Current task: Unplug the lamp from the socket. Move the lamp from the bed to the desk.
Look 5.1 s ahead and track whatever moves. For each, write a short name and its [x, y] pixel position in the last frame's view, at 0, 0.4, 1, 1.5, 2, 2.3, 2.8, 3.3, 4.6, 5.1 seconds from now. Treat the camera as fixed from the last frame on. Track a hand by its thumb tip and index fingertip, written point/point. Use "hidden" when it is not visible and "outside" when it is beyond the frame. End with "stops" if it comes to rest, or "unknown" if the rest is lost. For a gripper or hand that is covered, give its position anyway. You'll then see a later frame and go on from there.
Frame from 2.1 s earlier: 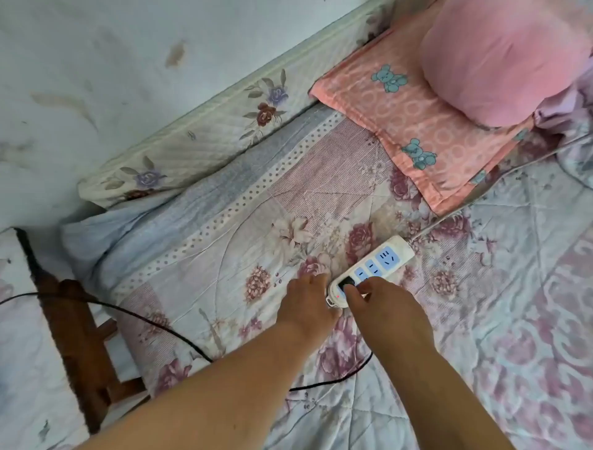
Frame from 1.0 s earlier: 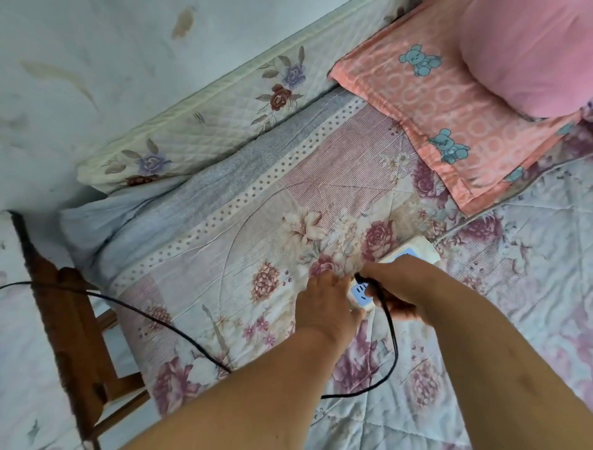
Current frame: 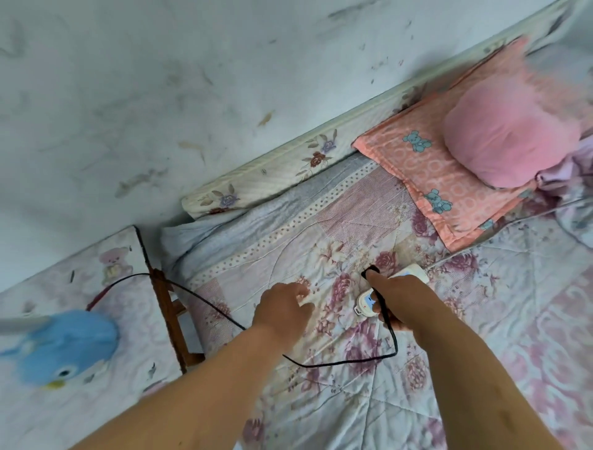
blue owl desk lamp: [63, 347] [63, 347] [63, 347] [63, 347] [63, 347] [63, 347] outside outside hidden hidden
black plug with cord: [371, 275] [340, 274] [127, 225] hidden hidden hidden hidden hidden hidden hidden
left hand: [309, 299]/[306, 287] [280, 302]/[283, 297] [197, 325]/[213, 320] unknown
right hand: [367, 271]/[369, 299] [337, 271]/[335, 306] [121, 219]/[136, 268] outside outside outside outside outside unknown

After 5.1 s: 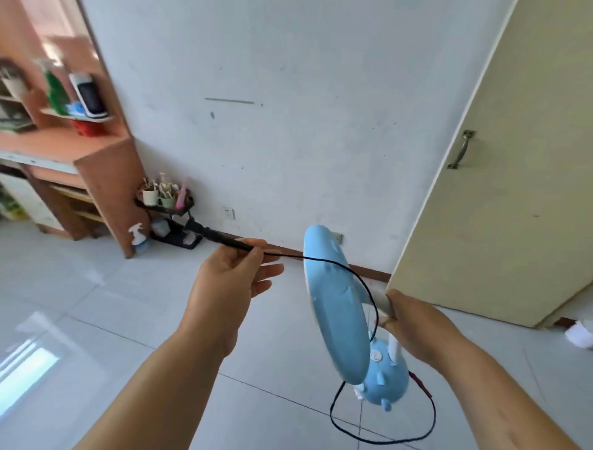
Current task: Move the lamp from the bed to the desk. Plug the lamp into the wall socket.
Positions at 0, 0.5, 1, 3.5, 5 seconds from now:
blue owl desk lamp: [345, 315] [256, 233] [192, 190] [55, 113] [22, 89]
black plug with cord: [199, 229] [118, 162] [43, 118] outside outside
left hand: [255, 247]/[266, 244] [168, 174]/[175, 170] [91, 130]/[97, 128] outside outside
right hand: [377, 313]/[387, 314] [271, 211]/[279, 210] [191, 167]/[195, 166] [44, 97]/[46, 101] outside

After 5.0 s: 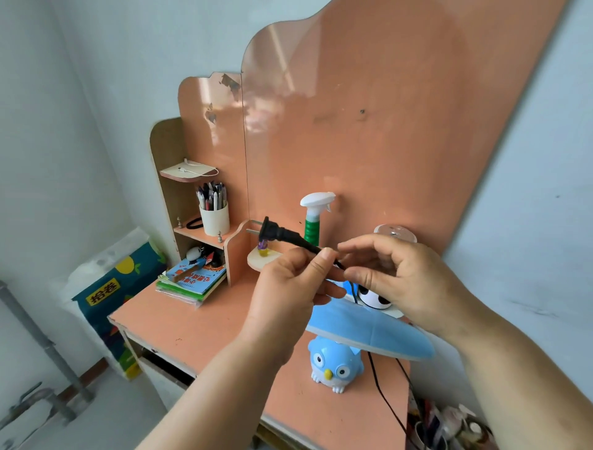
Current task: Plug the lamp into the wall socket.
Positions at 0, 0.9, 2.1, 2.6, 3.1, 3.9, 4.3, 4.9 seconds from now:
blue owl desk lamp: [354, 332] [354, 332] [343, 310] [337, 324] [337, 324] [337, 324] [337, 324] hidden
black plug with cord: [274, 232] [487, 355] [423, 377] [430, 383] [499, 348] outside outside outside
left hand: [330, 249]/[339, 267] [387, 303]/[397, 309] [330, 292]/[313, 275] [346, 292]/[335, 271] [543, 399]/[537, 399] outside outside outside
right hand: [349, 276]/[336, 250] [495, 319]/[496, 318] [423, 334]/[423, 340] [452, 354]/[437, 354] [563, 377]/[547, 356] outside outside outside

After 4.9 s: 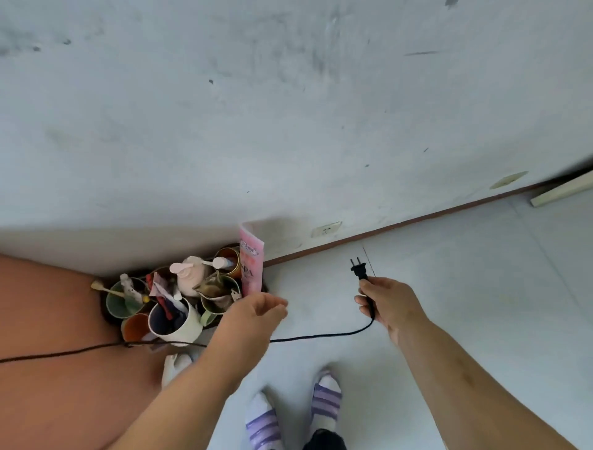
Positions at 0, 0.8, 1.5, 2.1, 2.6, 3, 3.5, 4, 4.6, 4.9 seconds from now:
black plug with cord: [360, 271] [330, 239] [331, 234] stops
left hand: [283, 307]/[290, 304] [292, 297]/[287, 289] [280, 292]/[282, 295] [276, 287]/[283, 285] [275, 287]/[282, 287] [276, 283]/[284, 281] [289, 280]/[290, 275] [276, 310]/[274, 295] [200, 405]/[201, 376] outside/[131, 447]
right hand: [361, 285]/[359, 284] [328, 246]/[328, 245] [329, 241]/[329, 239] [328, 239]/[328, 241] [329, 242]/[329, 240] [328, 237]/[329, 236] [328, 246]/[327, 243] [341, 279]/[337, 269] [333, 346]/[332, 332] [322, 401]/[317, 384]

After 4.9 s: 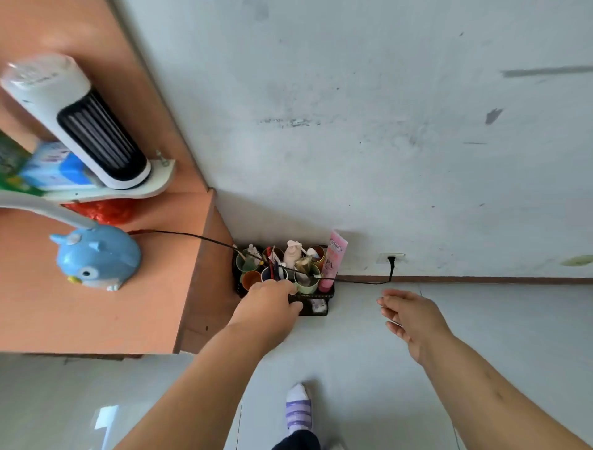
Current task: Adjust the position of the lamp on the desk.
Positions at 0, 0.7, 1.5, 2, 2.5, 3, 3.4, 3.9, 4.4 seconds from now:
blue owl desk lamp: [93, 252] [93, 252] [114, 247] [151, 246] [157, 212] [149, 207] [143, 204] [130, 203] [122, 207]
left hand: [298, 298]/[296, 283] [100, 310]/[96, 282] [62, 279]/[67, 260] [77, 277]/[88, 257] [93, 268]/[102, 239] [73, 273]/[77, 246] [56, 288]/[64, 265] [55, 302]/[65, 280] [57, 299]/[68, 280]
right hand: [382, 302]/[381, 294] [209, 299]/[204, 294] [53, 272]/[78, 264] [65, 260]/[93, 249] [119, 256]/[134, 234] [109, 270]/[109, 225] [108, 274]/[107, 226] [104, 269]/[105, 220] [108, 272]/[111, 224]

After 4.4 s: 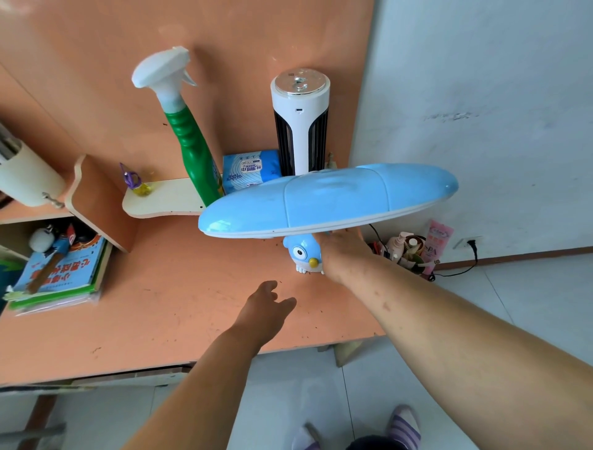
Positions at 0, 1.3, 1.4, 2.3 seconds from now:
left hand: [294, 294]/[276, 280] [296, 251]/[286, 231] [287, 248]/[278, 232] [212, 244]/[203, 204]
right hand: [331, 264]/[316, 221] [363, 245]/[369, 223] [375, 238]/[381, 218] [437, 204]/[428, 163]

